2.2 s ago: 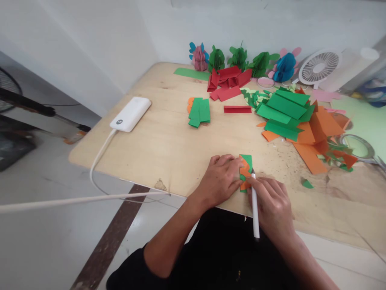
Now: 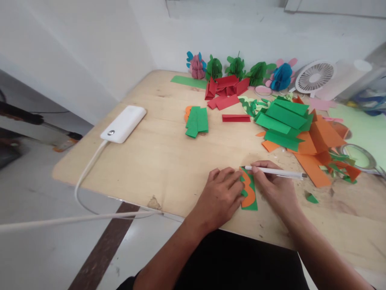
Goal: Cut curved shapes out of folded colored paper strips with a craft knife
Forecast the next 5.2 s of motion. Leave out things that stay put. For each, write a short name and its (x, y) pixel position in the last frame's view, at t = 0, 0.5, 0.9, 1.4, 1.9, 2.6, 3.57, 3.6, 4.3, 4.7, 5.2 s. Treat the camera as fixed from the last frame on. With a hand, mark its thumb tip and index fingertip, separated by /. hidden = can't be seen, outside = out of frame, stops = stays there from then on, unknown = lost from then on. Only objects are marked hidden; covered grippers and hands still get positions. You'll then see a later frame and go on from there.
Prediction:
white pen-shaped craft knife: (274, 172) (271, 171) (272, 174) (274, 179) (280, 187) (287, 198) (287, 200) (287, 200) (287, 203) (286, 203) (288, 198)
right hand: (252, 167)/(252, 168) (250, 167)/(249, 168) (250, 168)/(249, 170) (253, 172)/(252, 174) (257, 180)/(256, 180) (262, 188)/(260, 188) (262, 190)/(260, 190) stops

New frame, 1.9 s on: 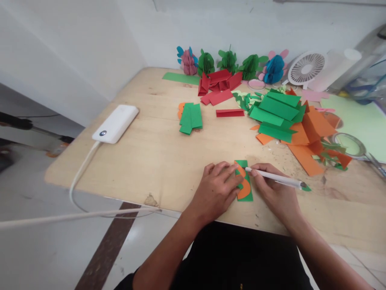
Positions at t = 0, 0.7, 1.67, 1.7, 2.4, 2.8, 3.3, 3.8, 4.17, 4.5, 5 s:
white pen-shaped craft knife: (273, 177) (280, 187) (281, 189) (281, 189) (281, 192) (280, 192) (281, 187) (286, 197) (287, 200) stops
right hand: (252, 172)/(251, 172) (256, 179)/(255, 180) (256, 181)/(255, 181) (257, 181)/(255, 181) (256, 183)/(255, 183) (255, 184)/(254, 185) (257, 182)/(255, 183) (259, 187)/(258, 189) (260, 190)/(259, 191) stops

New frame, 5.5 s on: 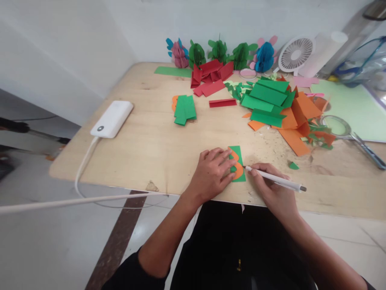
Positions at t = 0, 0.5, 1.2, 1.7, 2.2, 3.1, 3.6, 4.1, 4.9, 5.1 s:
white pen-shaped craft knife: (274, 178) (275, 181) (276, 183) (276, 187) (268, 192) (268, 193) (266, 192) (268, 191) (272, 188) (268, 189)
right hand: (252, 171)/(250, 172) (253, 173)/(251, 174) (253, 175)/(252, 176) (250, 180)/(249, 180) (243, 184)/(242, 186) (244, 184)/(241, 186) (243, 184)/(240, 185) (244, 184)/(242, 185) stops

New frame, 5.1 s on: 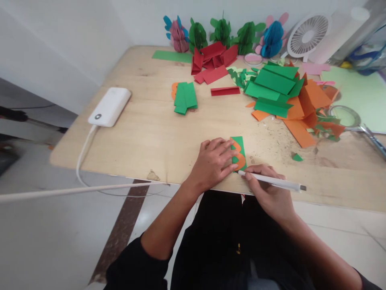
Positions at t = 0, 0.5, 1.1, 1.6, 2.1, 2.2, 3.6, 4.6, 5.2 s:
white pen-shaped craft knife: (271, 180) (270, 180) (277, 178) (280, 177) (281, 176) (281, 176) (279, 171) (265, 181) (258, 186)
right hand: (247, 173)/(245, 176) (247, 173)/(244, 176) (251, 171)/(249, 174) (255, 170)/(253, 171) (255, 169)/(254, 170) (256, 168)/(255, 170) (256, 164)/(254, 166) (251, 168)/(243, 158) (247, 170)/(240, 159)

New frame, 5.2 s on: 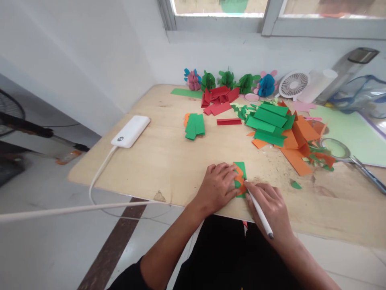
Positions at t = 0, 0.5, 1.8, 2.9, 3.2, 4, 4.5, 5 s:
white pen-shaped craft knife: (259, 211) (259, 211) (259, 210) (263, 180) (259, 178) (259, 182) (263, 184) (256, 179)
left hand: (240, 191)/(239, 179) (238, 192)/(236, 178) (235, 198)/(236, 183) stops
right hand: (248, 194)/(242, 183) (248, 195)/(242, 183) (247, 193)/(243, 182) (243, 174)/(240, 172) (241, 173)/(238, 171) (243, 175)/(239, 173) (244, 177)/(241, 176) (240, 172)/(237, 172)

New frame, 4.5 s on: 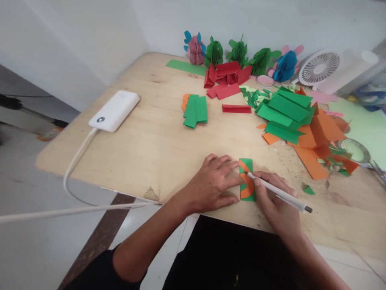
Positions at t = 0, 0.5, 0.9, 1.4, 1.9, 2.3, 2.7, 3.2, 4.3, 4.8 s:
white pen-shaped craft knife: (279, 192) (270, 185) (280, 187) (283, 181) (277, 174) (277, 174) (280, 174) (278, 174) (281, 174) (282, 174)
right hand: (255, 180)/(251, 178) (250, 175)/(246, 173) (255, 175)/(251, 173) (257, 174)/(253, 174) (254, 169)/(250, 174) (254, 169)/(249, 174) (256, 169)/(252, 173) (254, 169)/(251, 174) (257, 169)/(253, 173) (258, 169)/(255, 172)

